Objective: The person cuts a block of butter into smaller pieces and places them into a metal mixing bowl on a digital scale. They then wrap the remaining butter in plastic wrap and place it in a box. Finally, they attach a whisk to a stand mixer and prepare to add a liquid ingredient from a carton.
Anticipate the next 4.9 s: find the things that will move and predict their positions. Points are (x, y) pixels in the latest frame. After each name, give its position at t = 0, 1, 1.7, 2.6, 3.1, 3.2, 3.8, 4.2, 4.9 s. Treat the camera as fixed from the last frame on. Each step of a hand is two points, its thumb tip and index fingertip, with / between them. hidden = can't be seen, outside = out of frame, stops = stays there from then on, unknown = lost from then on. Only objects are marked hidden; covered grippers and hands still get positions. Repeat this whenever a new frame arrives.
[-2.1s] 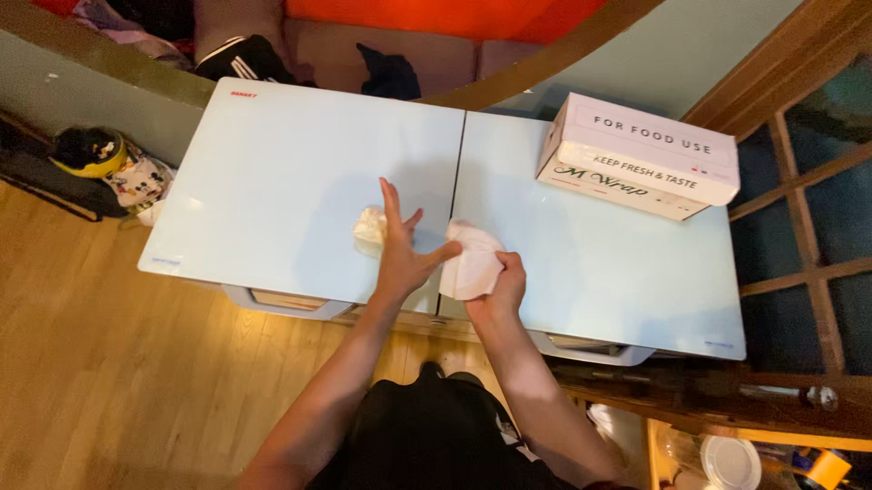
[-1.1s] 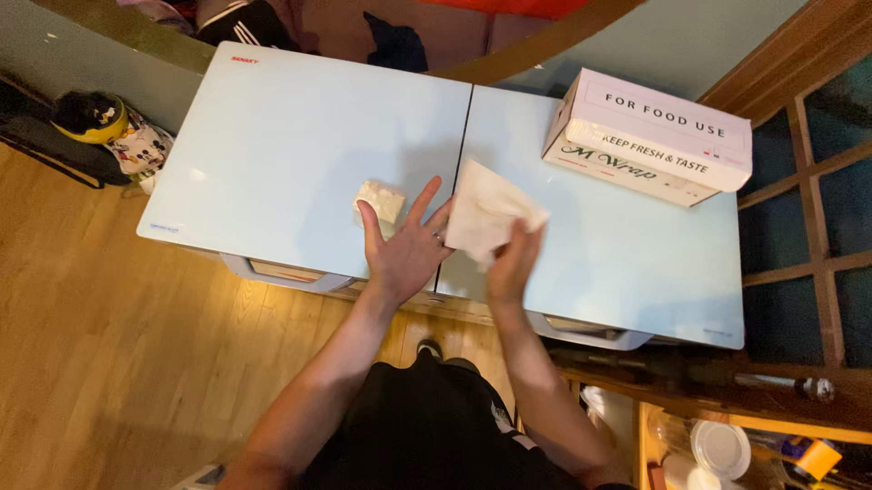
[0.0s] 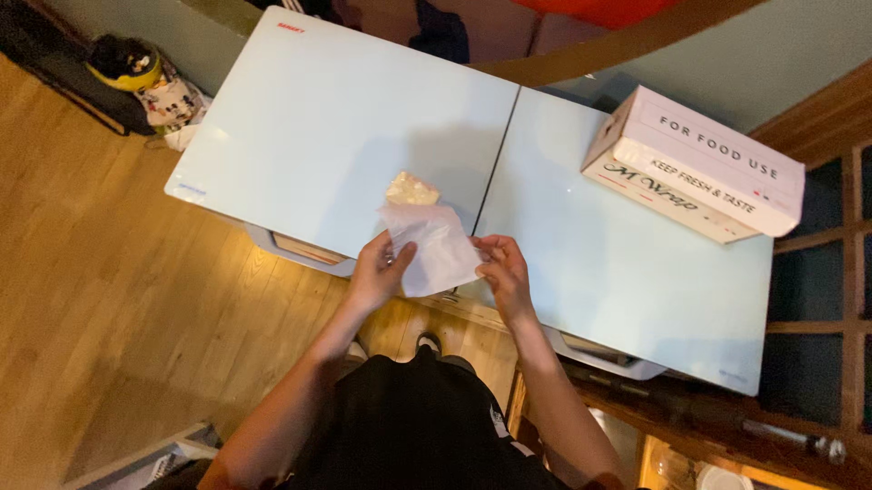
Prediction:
white paper towel: (432, 249) (97, 273) outside outside outside stops
plastic-wrapped butter block: (411, 192) (91, 213) outside outside hidden hidden hidden hidden hidden
left hand: (411, 247)/(417, 235) (96, 286)/(100, 270) outside outside outside outside outside outside outside
right hand: (481, 264)/(485, 241) (220, 210)/(227, 192) outside outside outside outside outside unknown

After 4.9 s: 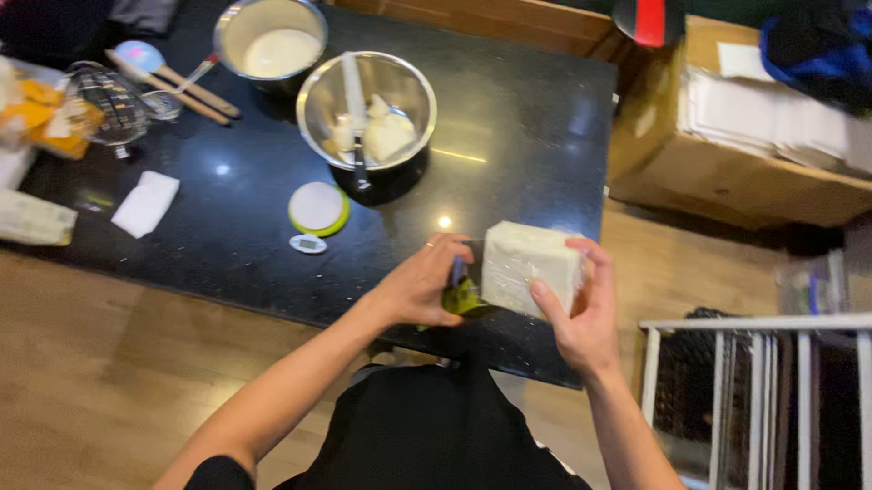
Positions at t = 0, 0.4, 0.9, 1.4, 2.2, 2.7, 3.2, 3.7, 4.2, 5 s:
plastic-wrapped butter block: (530, 269) (518, 282) (514, 288) (486, 299) (474, 306) (466, 288) (420, 307) (377, 288) hidden hidden
green and blue butter box: (463, 283) (466, 292) (466, 299) (442, 309) (442, 325) (445, 316) (429, 306) (383, 280) (535, 193) (528, 200)
black-handled knife: (357, 120) (357, 120) (357, 120) (357, 120) (357, 120) (357, 120) (357, 120) (357, 120) (357, 120) (349, 101)
left hand: (455, 319)/(468, 257) (465, 326)/(469, 265) (463, 332)/(469, 251) (454, 313)/(473, 256) (429, 288)/(456, 265) (436, 270)/(465, 247) (403, 319)/(420, 257) (371, 313)/(357, 245) (283, 212)/(288, 207) (243, 209)/(246, 209)
right hand: (533, 288)/(569, 244) (520, 293)/(543, 246) (511, 303)/(525, 250) (491, 333)/(495, 283) (480, 340)/(473, 285) (456, 331)/(477, 242) (426, 361)/(457, 262) (371, 319)/(382, 243) (506, 191)/(580, 180) (372, 159)/(395, 152)

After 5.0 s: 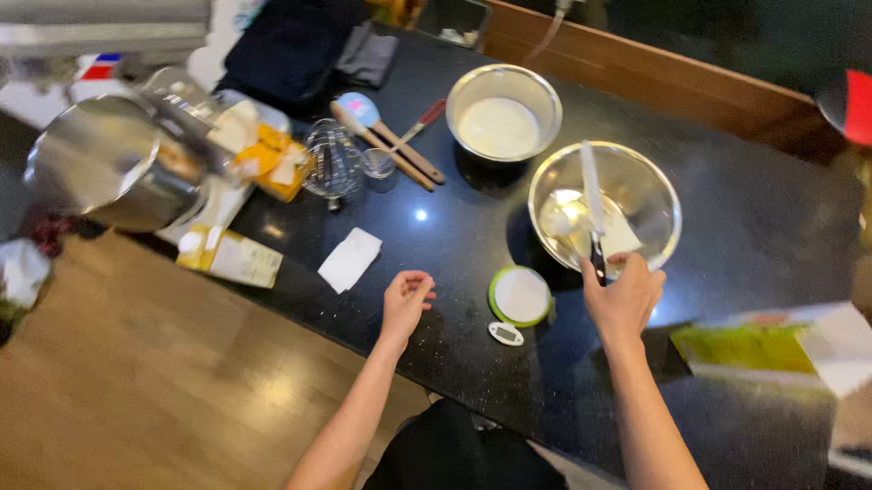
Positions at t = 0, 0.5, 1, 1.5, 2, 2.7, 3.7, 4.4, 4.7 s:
green and blue butter box: (770, 348) (770, 348) (770, 348) (770, 348) (770, 348) (769, 342) (448, 302) (388, 278) (423, 268)
yellow carton with white cap: (229, 255) (229, 255) (229, 255) (229, 255) (229, 255) (228, 260) (300, 379) (241, 258) (214, 244)
black-handled knife: (594, 214) (589, 203) (610, 215) (620, 207) (589, 199) (584, 215) stops
left hand: (428, 280)/(427, 278) (379, 268)/(358, 255) (383, 278)/(355, 259) (451, 299)/(433, 273) (307, 272)/(280, 272) (235, 243)/(174, 250) (317, 393)/(272, 351) (269, 273)/(227, 248) (271, 269)/(232, 221)
right hand: (586, 265)/(614, 263) (586, 254)/(605, 256) (608, 262)/(622, 274) (611, 256)/(623, 265) (577, 245)/(594, 256) (755, 335)/outside (456, 361)/(458, 286) (299, 266)/(331, 200) (318, 151)/(361, 136)

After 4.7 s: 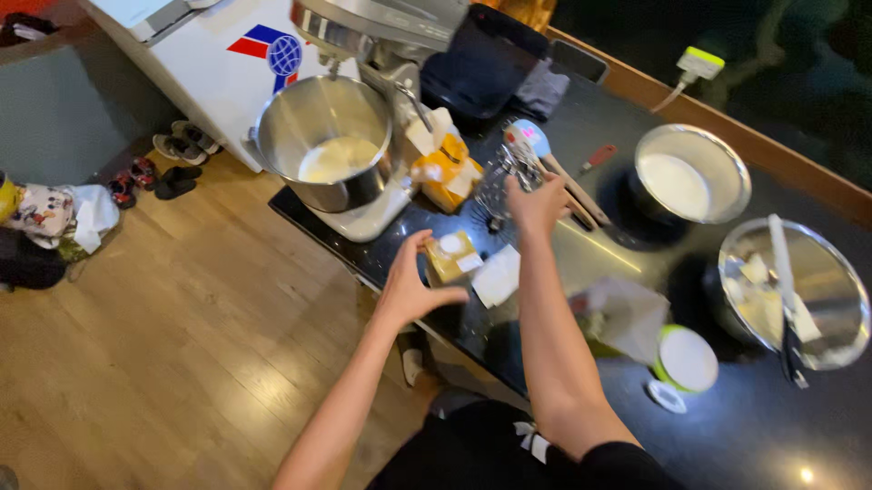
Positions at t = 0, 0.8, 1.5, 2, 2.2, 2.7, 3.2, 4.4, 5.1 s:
wire whisk attachment: (508, 177) (329, 162) (339, 153) (362, 148) (357, 158) (346, 143) (346, 134) (357, 179) (357, 179)
silver stand mixer head: (375, 24) (375, 24) (375, 24) (375, 24) (375, 24) (375, 24) (375, 24) (367, 35) (367, 52)
left hand: (461, 290)/(428, 234) (269, 114)/(338, 148) (321, 175)/(323, 93) (349, 163)/(333, 88) (341, 161)/(341, 95) (323, 145)/(315, 82) (342, 160)/(301, 84) (302, 99)/(273, 66) (301, 142)/(269, 110)
right hand: (504, 179)/(548, 174) (345, 183)/(336, 138) (334, 141)/(353, 116) (356, 108)/(369, 113) (356, 108)/(361, 108) (350, 99)/(357, 107) (331, 77)/(356, 85) (429, 156)/(456, 146) (414, 149)/(442, 128)

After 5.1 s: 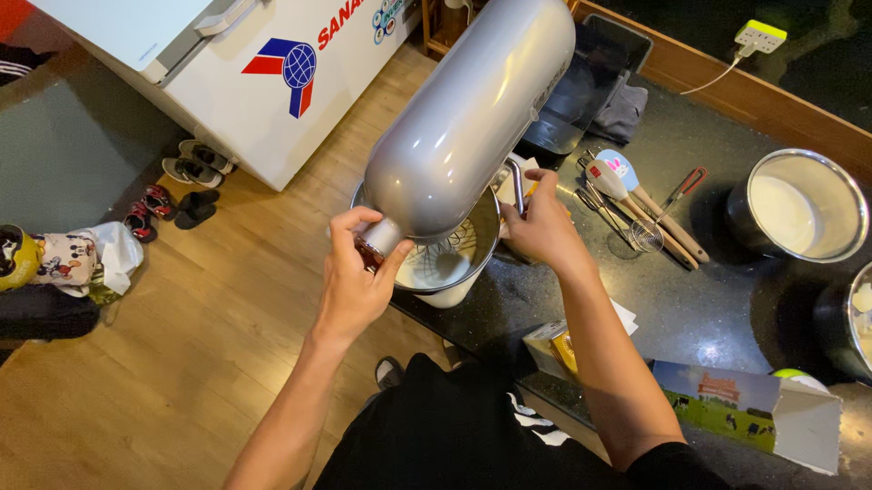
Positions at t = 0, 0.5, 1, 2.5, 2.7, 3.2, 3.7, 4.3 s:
yellow carton with white cap: (553, 350) (553, 350) (553, 350) (514, 345) (494, 348) (468, 347) (454, 355) (434, 363)
silver stand mixer head: (466, 120) (467, 123) (451, 142) stops
left hand: (408, 243)/(372, 213) (404, 245)/(369, 216) (382, 285)/(337, 273) (511, 381)/(494, 314) (496, 384)/(474, 318) (474, 379)/(441, 320) (458, 384)/(420, 329) (438, 388)/(394, 345)
right hand: (506, 208)/(533, 178) (554, 122)/(559, 130) (565, 144)/(555, 176) (481, 201)/(496, 179) (488, 199)/(501, 177) (488, 195)/(505, 181) (494, 167)/(481, 188) (492, 159)/(487, 190)

